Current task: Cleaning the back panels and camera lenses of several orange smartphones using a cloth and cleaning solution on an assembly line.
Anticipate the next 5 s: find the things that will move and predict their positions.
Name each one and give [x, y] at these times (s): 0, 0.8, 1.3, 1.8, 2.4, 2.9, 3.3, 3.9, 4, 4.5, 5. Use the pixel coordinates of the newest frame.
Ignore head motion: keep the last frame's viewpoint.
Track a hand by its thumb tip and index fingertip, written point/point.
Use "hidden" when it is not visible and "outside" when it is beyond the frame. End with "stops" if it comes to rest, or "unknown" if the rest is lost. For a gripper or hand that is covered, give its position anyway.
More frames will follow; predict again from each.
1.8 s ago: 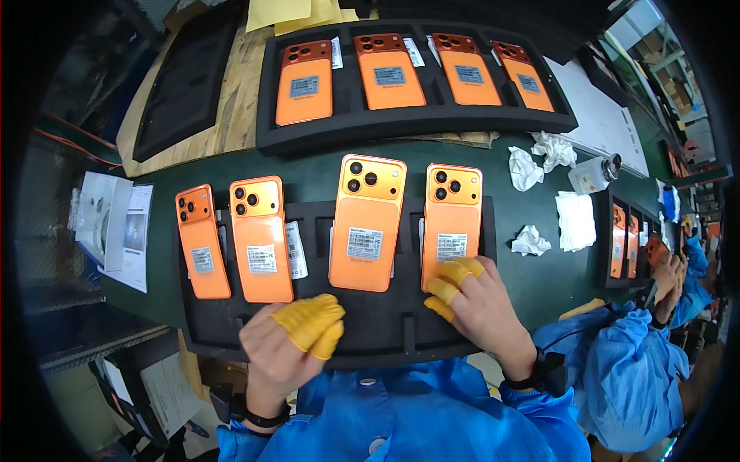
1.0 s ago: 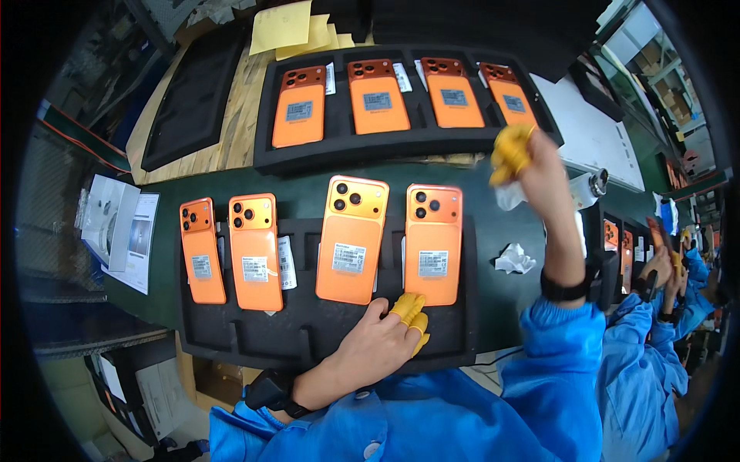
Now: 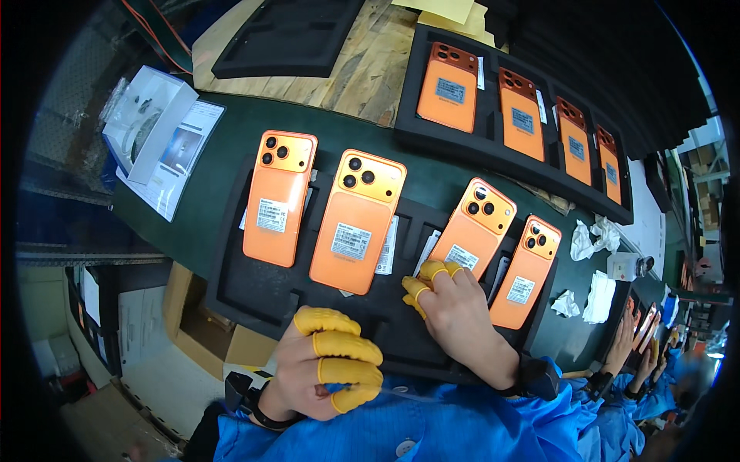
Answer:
clear protective film: [410, 398] [425, 351] [428, 382] [362, 390] [358, 320] [347, 358] [309, 379] [294, 367] [291, 369] [287, 359] [236, 373]
clear protective film: [468, 245] [535, 219] [436, 379] hidden hidden hidden hidden hidden hidden hidden hidden
clear protective film: hidden hidden hidden [366, 220] [355, 230] [381, 170] hidden hidden hidden hidden hidden
left hand: [380, 384]/[374, 371] [414, 339]/[409, 331] [438, 373]/[434, 340] [334, 386]/[327, 368] [339, 322]/[330, 315] [322, 344]/[303, 321] [285, 363]/[273, 347] [285, 354]/[272, 335] [283, 355]/[270, 338] [273, 335]/[264, 324] [219, 354]/[220, 340]
right hand: [417, 301]/[419, 292] [562, 171]/[558, 165] [472, 396]/[451, 389] [329, 285]/[326, 271] [369, 237]/[365, 222] [411, 224]/[415, 202] [285, 264]/[274, 233] [268, 244]/[266, 236] [275, 238]/[269, 231] [286, 238]/[269, 223] [324, 240]/[302, 231]

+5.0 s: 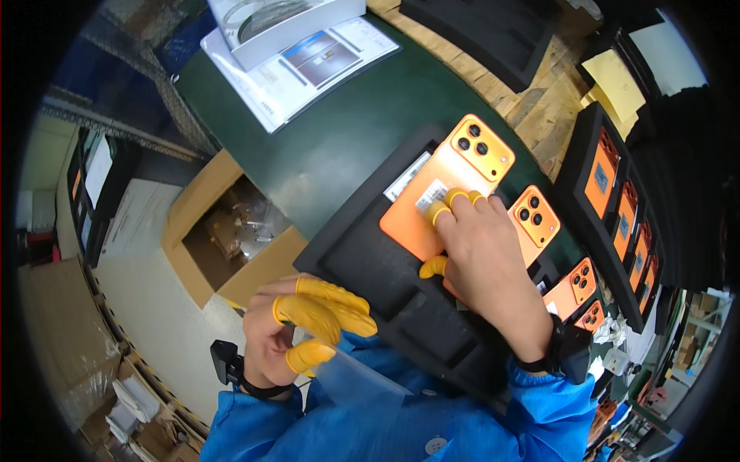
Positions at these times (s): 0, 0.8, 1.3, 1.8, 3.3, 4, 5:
clear protective film: [356, 379] [335, 388] [247, 220] hidden hidden hidden hidden
left hand: [339, 352]/[331, 327] [308, 370]/[302, 342] [223, 232]/[220, 226] [247, 211]/[241, 202] [441, 325]/[440, 286] [442, 329]/[440, 285] [437, 323]/[439, 288]
right hand: [457, 246]/[446, 229] [446, 221]/[449, 205] [472, 238]/[463, 215] [510, 286]/[507, 270] [416, 298]/[394, 283] [425, 300]/[401, 285] [416, 300]/[394, 285]

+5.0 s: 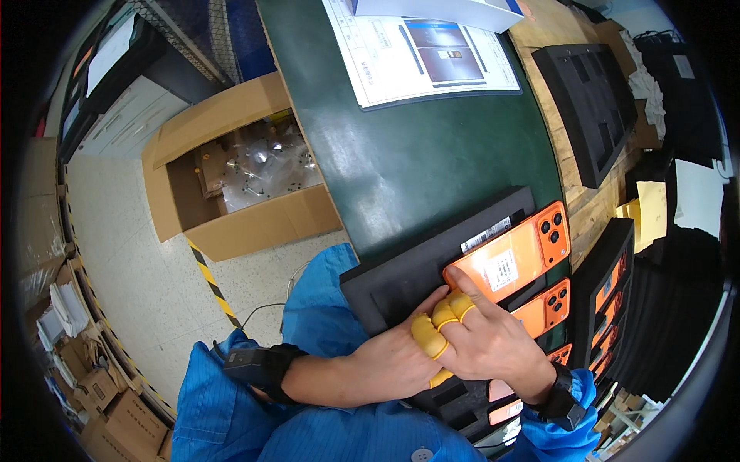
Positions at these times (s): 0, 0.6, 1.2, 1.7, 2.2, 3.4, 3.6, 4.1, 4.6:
orange smartphone: [509, 255] [511, 266] [511, 266] [514, 273] [511, 268] [494, 274] [505, 277] [504, 335] [557, 408]
left hand: [443, 366]/[453, 334] [438, 373]/[460, 349] [368, 301]/[381, 270] [438, 327]/[454, 309] [439, 327]/[454, 312] [459, 273]/[478, 238] [459, 254]/[474, 174] [453, 284]/[477, 238] [561, 399]/[567, 381]
right hand: [440, 345]/[425, 326] [493, 331]/[492, 307] [465, 372]/[479, 367] [491, 313]/[516, 285] [490, 303]/[507, 273] [543, 250]/[552, 230] [544, 251]/[561, 228] [554, 326]/[583, 309] [521, 442]/[532, 425]

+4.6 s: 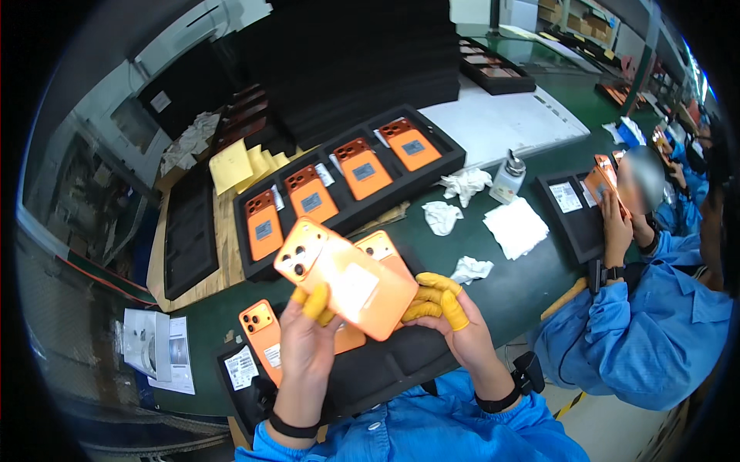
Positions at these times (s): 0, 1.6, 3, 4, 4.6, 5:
orange smartphone: [347, 278] [361, 276] [377, 282] [378, 279] [465, 205] [484, 209]
left hand: [312, 296]/[312, 277] [343, 287]/[335, 273] unknown
right hand: [436, 296]/[418, 277] [453, 285]/[459, 262] [436, 282]/[432, 270] [431, 284]/[420, 274] [485, 228]/[471, 216] [435, 243]/[427, 230]

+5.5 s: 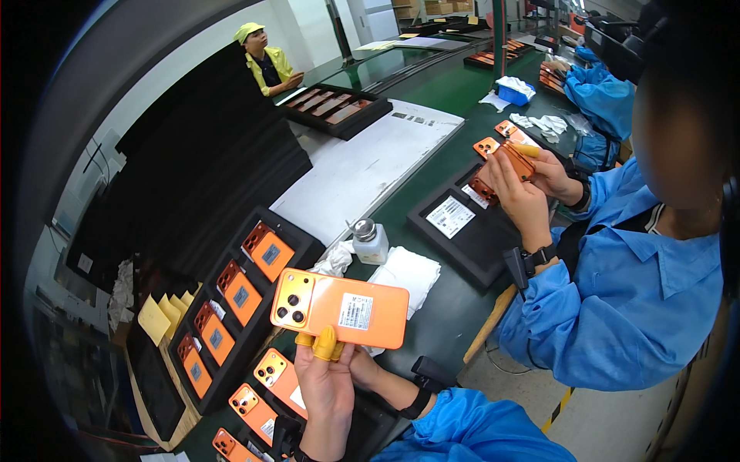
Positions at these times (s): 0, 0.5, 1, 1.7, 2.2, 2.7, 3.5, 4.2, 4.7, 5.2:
orange smartphone: [340, 308] [307, 311] [312, 313] [317, 314] [316, 316] [318, 318] [349, 319] [359, 323] [361, 329] [339, 333]
left hand: [322, 333]/[316, 314] [296, 334]/[289, 318] [305, 340]/[291, 323] [304, 339]/[298, 321] [303, 342]/[294, 324] [312, 345]/[298, 327] [342, 340]/[332, 321] [347, 341]/[339, 320] [349, 348]/[339, 325] [322, 355]/[313, 333]
right hand: [323, 343]/[316, 332] [389, 328]/[386, 310] [351, 387]/[355, 365] [358, 398]/[359, 383] [354, 403]/[357, 387] [364, 403]/[364, 384] [357, 422]/[352, 408] [359, 423]/[352, 414] [359, 426]/[351, 418] [356, 429]/[350, 421]

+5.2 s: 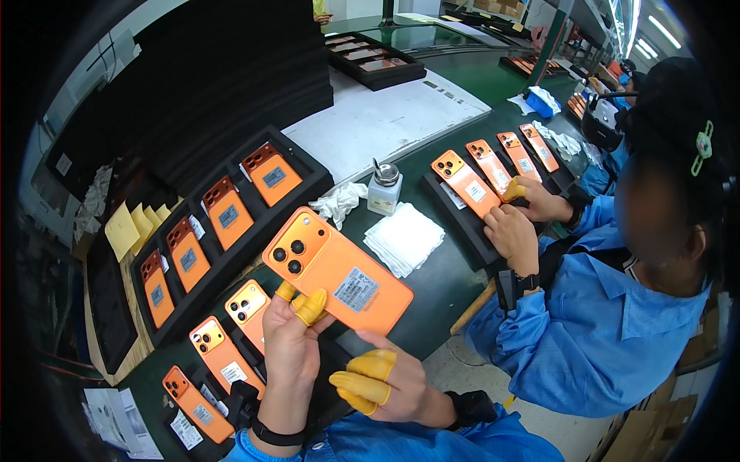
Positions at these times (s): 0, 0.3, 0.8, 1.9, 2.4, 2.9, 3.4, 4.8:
orange smartphone: [338, 274] [304, 285] [312, 304] [247, 318] [263, 314] [252, 321] [265, 319] [251, 313]
left hand: [316, 295]/[306, 269] [287, 310]/[272, 283] [313, 335]/[279, 294] [238, 351]/[256, 296] [251, 339]/[264, 289] [240, 344]/[262, 300] [240, 341]/[273, 315] [232, 335]/[255, 297]
right hand: [341, 387]/[337, 377] [388, 338]/[404, 318] [327, 361]/[348, 284] [288, 403]/[289, 361] [272, 413]/[265, 365] [265, 396]/[255, 375] [279, 392]/[274, 374] [308, 383]/[307, 367]

